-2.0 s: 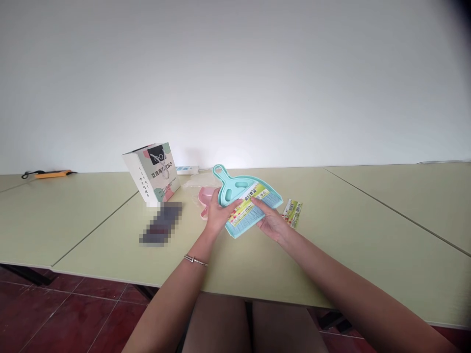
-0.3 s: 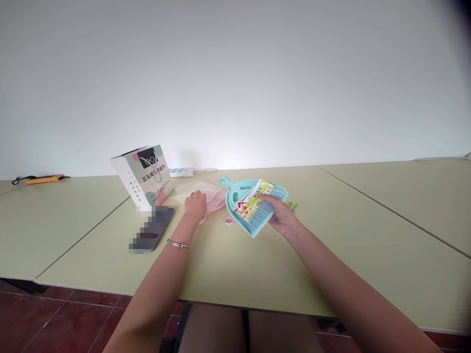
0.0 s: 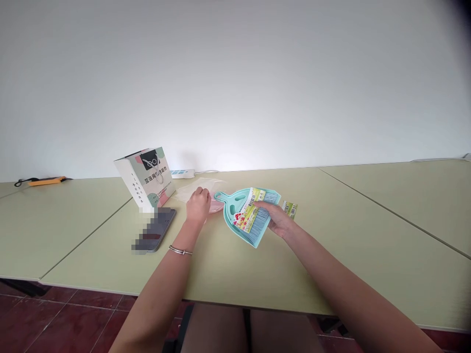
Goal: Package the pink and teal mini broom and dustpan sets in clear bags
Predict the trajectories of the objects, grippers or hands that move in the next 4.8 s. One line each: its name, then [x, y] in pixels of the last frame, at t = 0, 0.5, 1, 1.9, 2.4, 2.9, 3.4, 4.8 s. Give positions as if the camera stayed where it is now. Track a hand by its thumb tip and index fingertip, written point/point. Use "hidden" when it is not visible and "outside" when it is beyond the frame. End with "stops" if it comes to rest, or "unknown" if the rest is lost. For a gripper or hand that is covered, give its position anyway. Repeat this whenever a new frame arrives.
teal broom and dustpan set with label: [249, 213] [250, 205] [250, 200] [251, 200] [234, 197] [234, 199] [235, 193] [231, 189]
clear plastic bag: [209, 191] [221, 186] [235, 185] [245, 186] [233, 190] [234, 193] [235, 191] [231, 190]
left hand: [207, 194]/[209, 198] [224, 197]/[227, 197] [237, 205]/[240, 205] [238, 196]/[238, 193] [229, 202]/[224, 193] [224, 196]/[224, 197] [224, 198]/[223, 199] [220, 199]/[204, 186]
right hand: [252, 203]/[251, 200] [255, 200]/[256, 196] [255, 199]/[257, 194] [260, 197]/[264, 192] [259, 192]/[263, 202] [253, 205]/[253, 199] [252, 204]/[254, 202] [255, 202]/[258, 186]

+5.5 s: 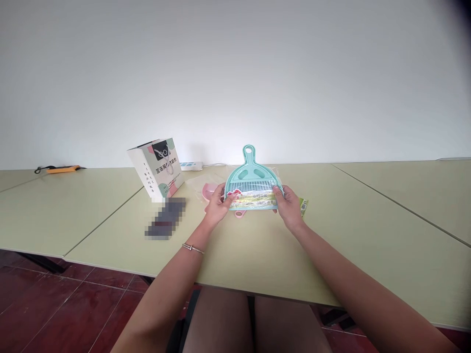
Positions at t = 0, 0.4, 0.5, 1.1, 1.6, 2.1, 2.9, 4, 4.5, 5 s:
teal broom and dustpan set with label: [252, 185] [304, 175] [324, 181] [341, 193] [340, 197] stops
pink dustpan: [209, 191] [209, 191] [209, 191] [223, 192] [224, 187] [283, 207] [256, 214] [253, 216] stops
pink mini broom with white bristles: [241, 213] [241, 213] [241, 213] [241, 213] [241, 213] [241, 213] hidden [328, 166] [251, 213] [249, 212]
clear plastic bag: [252, 187] [304, 176] [324, 182] [343, 194] [343, 198] stops
left hand: [239, 194]/[234, 185] [232, 189]/[230, 185] [231, 189]/[234, 193] [223, 199]/[224, 196] [217, 194]/[221, 197] [247, 208]/[253, 210] [240, 195]/[244, 196] [241, 197]/[246, 196] [241, 194]/[246, 201] [244, 196]/[241, 204]
right hand: [272, 186]/[273, 195] [324, 180]/[326, 188] [349, 186]/[351, 192] [359, 198]/[375, 201] [343, 183]/[361, 172] [287, 184]/[283, 189] unknown

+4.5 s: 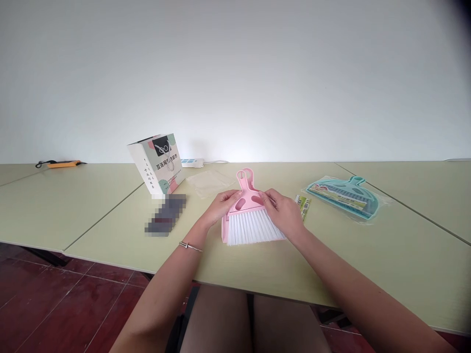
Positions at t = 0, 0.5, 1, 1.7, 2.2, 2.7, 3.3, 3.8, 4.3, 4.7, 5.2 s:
pink dustpan: [254, 218] [252, 216] [249, 225] [245, 230] [247, 218] [248, 218] [243, 202] [246, 204] [263, 201] [277, 191] [276, 200]
pink mini broom with white bristles: [252, 212] [250, 210] [247, 219] [244, 224] [245, 214] [246, 214] [239, 195] [242, 198] [259, 198] [272, 188] [271, 198]
colorful label card: [302, 206] [302, 206] [302, 206] [302, 206] [297, 210] [298, 208] [247, 209] [251, 205] [261, 198] [277, 187] [277, 197]
clear plastic bag: [209, 182] [209, 182] [209, 182] [209, 182] [209, 182] [209, 182] [209, 182] [209, 182] [209, 182] [212, 186] [215, 193]
left hand: [242, 192]/[247, 199] [245, 194]/[242, 202] [243, 196]/[233, 207] [242, 199]/[228, 208] [238, 190]/[228, 202] [239, 189]/[231, 201] [226, 179]/[228, 192] [248, 202]/[240, 190] [241, 195]/[237, 191] [225, 193]/[219, 206] [243, 201]/[238, 196]
right hand: [261, 193]/[263, 201] [261, 191]/[265, 189] [255, 200]/[248, 203] [252, 204]/[248, 211] [298, 196]/[300, 196] [294, 200]/[307, 204] [253, 198]/[256, 194] [258, 195]/[265, 192] [273, 187]/[272, 183] [287, 182]/[289, 178] [282, 188]/[282, 185]

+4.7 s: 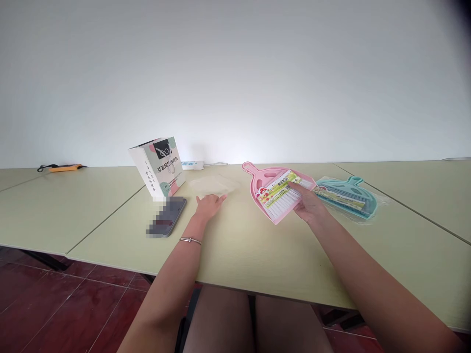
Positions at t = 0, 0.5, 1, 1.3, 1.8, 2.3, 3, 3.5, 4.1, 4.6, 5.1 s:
pink dustpan: [277, 192] [276, 201] [271, 205] [268, 207] [263, 206] [266, 196] [260, 198] [254, 202] stops
pink mini broom with white bristles: [272, 189] [271, 199] [267, 203] [265, 205] [262, 205] [262, 194] [257, 195] [252, 199] stops
colorful label card: [277, 188] [276, 198] [272, 201] [268, 203] [262, 200] [266, 191] [259, 195] [253, 201] [252, 205] [252, 197] [248, 195]
clear plastic bag: [213, 187] [217, 194] [215, 193] [229, 189] [249, 184] [260, 181] [253, 184] [250, 192] [251, 200] [255, 199] [251, 198]
left hand: [226, 195]/[219, 208] [244, 203]/[239, 198] [237, 205]/[230, 208] [242, 205]/[240, 194] [251, 205]/[255, 192] [255, 208]/[262, 197] [254, 202]/[249, 189] [245, 205]/[245, 195] [242, 207]/[244, 203] [237, 199]/[232, 194] [235, 197]/[230, 194]
right hand: [286, 183]/[288, 179] [282, 189]/[281, 186] [277, 193]/[276, 190] [273, 194]/[272, 191] [267, 195]/[267, 192] [273, 189]/[274, 186] [267, 194]/[271, 192] [265, 199]/[265, 195] [271, 197]/[266, 199] [277, 192]/[281, 201] [270, 194]/[265, 194]

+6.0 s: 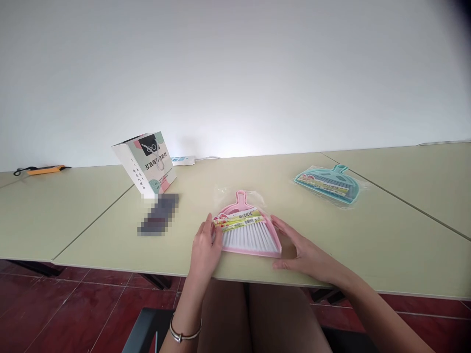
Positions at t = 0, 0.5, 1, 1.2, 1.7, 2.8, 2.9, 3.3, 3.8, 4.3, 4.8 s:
pink dustpan: [246, 229] [244, 229] [243, 237] [245, 236] [248, 248] [255, 239] [257, 238] [264, 245] [258, 249] [256, 250] [253, 245]
pink mini broom with white bristles: [245, 227] [243, 226] [242, 235] [244, 233] [247, 244] [254, 235] [256, 234] [262, 240] [256, 246] [254, 246] [252, 241]
colorful label card: [239, 219] [239, 220] [237, 228] [239, 226] [242, 237] [249, 229] [250, 228] [257, 232] [251, 240] [249, 241] [247, 237]
clear plastic bag: [244, 221] [243, 221] [241, 233] [244, 234] [247, 243] [255, 237] [257, 237] [264, 247] [258, 253] [257, 259] [254, 250]
left hand: [220, 226]/[212, 212] [224, 243]/[219, 221] [226, 255]/[218, 232] [224, 255]/[221, 244] [227, 273]/[223, 243] [225, 261]/[224, 252] [226, 260]/[224, 253] [232, 286]/[235, 275] [221, 276]/[229, 280] [219, 274]/[224, 277] [222, 253]/[220, 254]
right hand: [274, 258]/[271, 216] [271, 254]/[262, 228] [275, 252]/[274, 239] [273, 256]/[269, 238] [282, 272]/[271, 244] [290, 263]/[286, 248] [290, 263]/[288, 243] [306, 268]/[299, 254] [309, 270]/[301, 272] [305, 268]/[301, 270] [293, 253]/[293, 239]

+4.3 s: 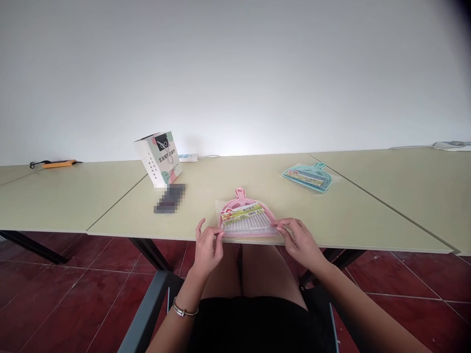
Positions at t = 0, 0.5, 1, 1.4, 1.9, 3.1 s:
pink dustpan: [246, 219] [245, 218] [245, 217] [240, 212] [231, 198] [251, 192]
pink mini broom with white bristles: [245, 216] [244, 215] [244, 214] [238, 209] [229, 195] [248, 189]
colorful label card: [241, 213] [240, 212] [241, 212] [236, 205] [230, 198] [263, 197]
clear plastic bag: [246, 220] [245, 218] [245, 217] [241, 210] [236, 200] [202, 170]
left hand: [219, 235]/[223, 236] [221, 223]/[220, 224] [223, 224]/[221, 220] [223, 201]/[224, 205] [217, 200]/[211, 190] [224, 176]/[221, 175]
right hand: [279, 229]/[277, 231] [273, 223]/[274, 214] [272, 223]/[270, 222] [265, 211]/[260, 205] [247, 212]/[245, 204] [263, 194]/[265, 192]

